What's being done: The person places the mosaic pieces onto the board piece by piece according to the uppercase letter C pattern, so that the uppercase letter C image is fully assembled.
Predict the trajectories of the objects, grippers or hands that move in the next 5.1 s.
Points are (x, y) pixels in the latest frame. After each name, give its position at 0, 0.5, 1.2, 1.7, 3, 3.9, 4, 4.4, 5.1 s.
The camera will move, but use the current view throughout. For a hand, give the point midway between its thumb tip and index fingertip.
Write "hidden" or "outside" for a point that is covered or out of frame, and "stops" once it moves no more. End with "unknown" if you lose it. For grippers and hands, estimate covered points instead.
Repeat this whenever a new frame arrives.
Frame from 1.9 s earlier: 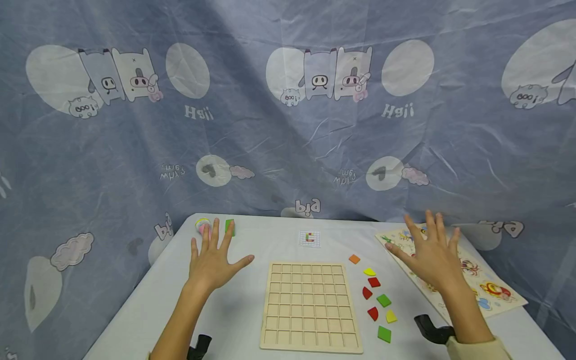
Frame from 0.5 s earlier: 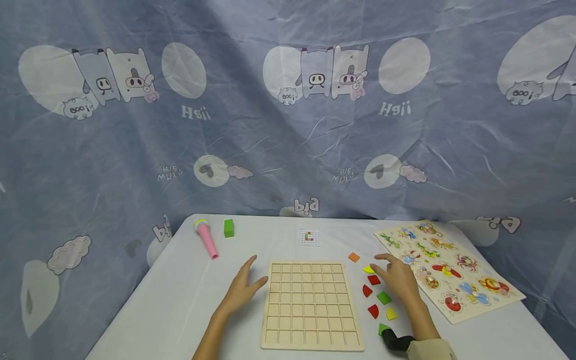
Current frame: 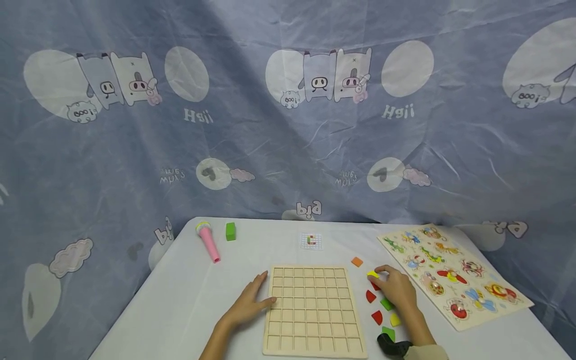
yellow quarter-circle tile: (373, 274) (370, 273) (373, 269) (374, 269) (356, 254) (320, 277) stops
right hand: (379, 275) (375, 274) (382, 272) (380, 271) (360, 255) (325, 278) stops

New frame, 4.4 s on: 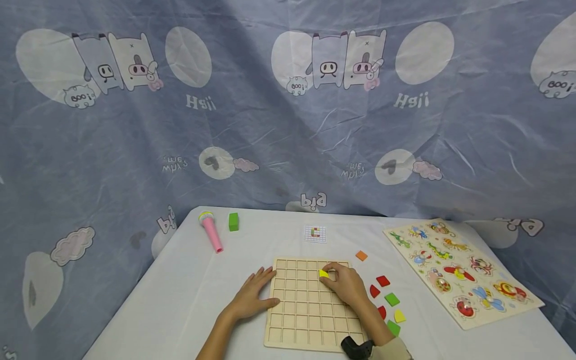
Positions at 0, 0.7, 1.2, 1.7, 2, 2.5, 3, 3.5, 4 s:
red square tile: (383, 281) (383, 281) (383, 281) (383, 281) (383, 281) (382, 279) (348, 260) (314, 266) (312, 275)
right hand: (328, 275) (329, 273) (363, 266) (391, 275) (391, 280) (389, 280) (357, 264) (324, 268) (320, 276)

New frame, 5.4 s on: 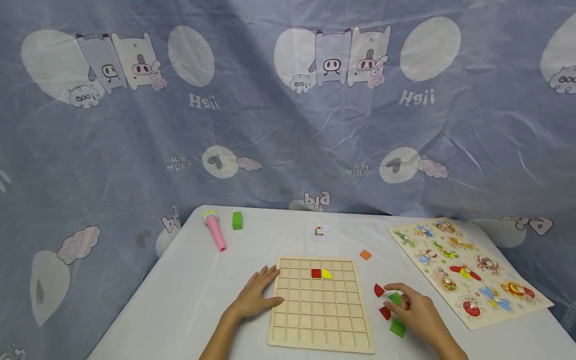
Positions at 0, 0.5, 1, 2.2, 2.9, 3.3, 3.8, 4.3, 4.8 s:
yellow quarter-circle tile: hidden (405, 314) (413, 308) (416, 303) (351, 285) (315, 277) (314, 272) stops
right hand: (390, 296) (407, 313) (417, 309) (422, 307) (356, 288) (321, 280) (320, 274) stops

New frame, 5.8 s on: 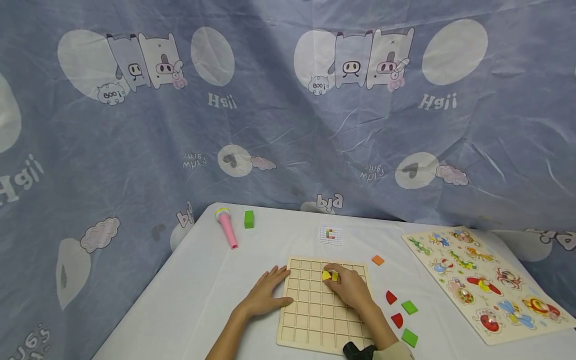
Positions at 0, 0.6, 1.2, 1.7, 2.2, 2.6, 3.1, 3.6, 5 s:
green square tile: (409, 307) (409, 307) (409, 307) (409, 307) (409, 307) (409, 307) (409, 307) (409, 305) (327, 288)

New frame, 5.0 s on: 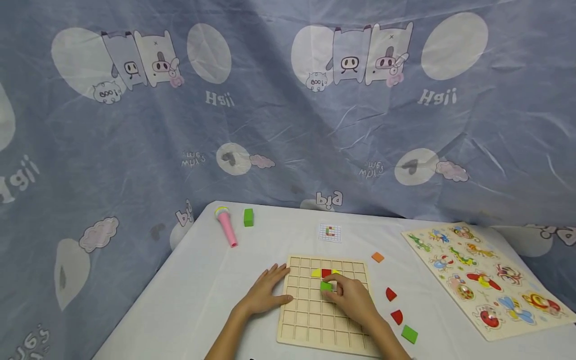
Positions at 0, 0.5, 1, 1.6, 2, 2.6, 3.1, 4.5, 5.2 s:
green square tile: (327, 286) (318, 285) stops
green square tile: (409, 334) (409, 334) (409, 334) (409, 334) (410, 333) (410, 331) (412, 332) (346, 308) (319, 296)
right hand: (329, 289) (320, 286) (319, 284) (328, 284) (374, 299) (406, 326) (413, 334) (350, 311) (322, 298)

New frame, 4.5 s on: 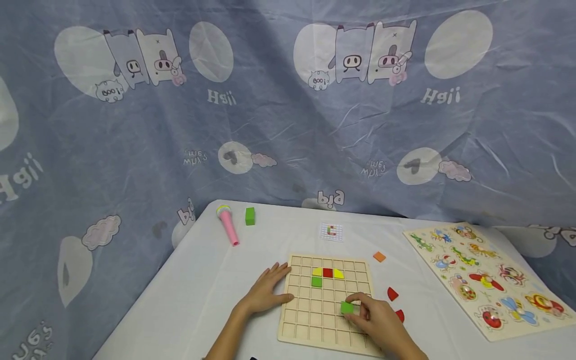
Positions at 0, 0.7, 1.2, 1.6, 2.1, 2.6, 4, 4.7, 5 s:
green square tile: (347, 308) (320, 295) stops
right hand: (351, 310) (323, 297) (322, 298) (321, 296) (322, 295) (321, 294) (323, 294) (324, 292) (333, 286)

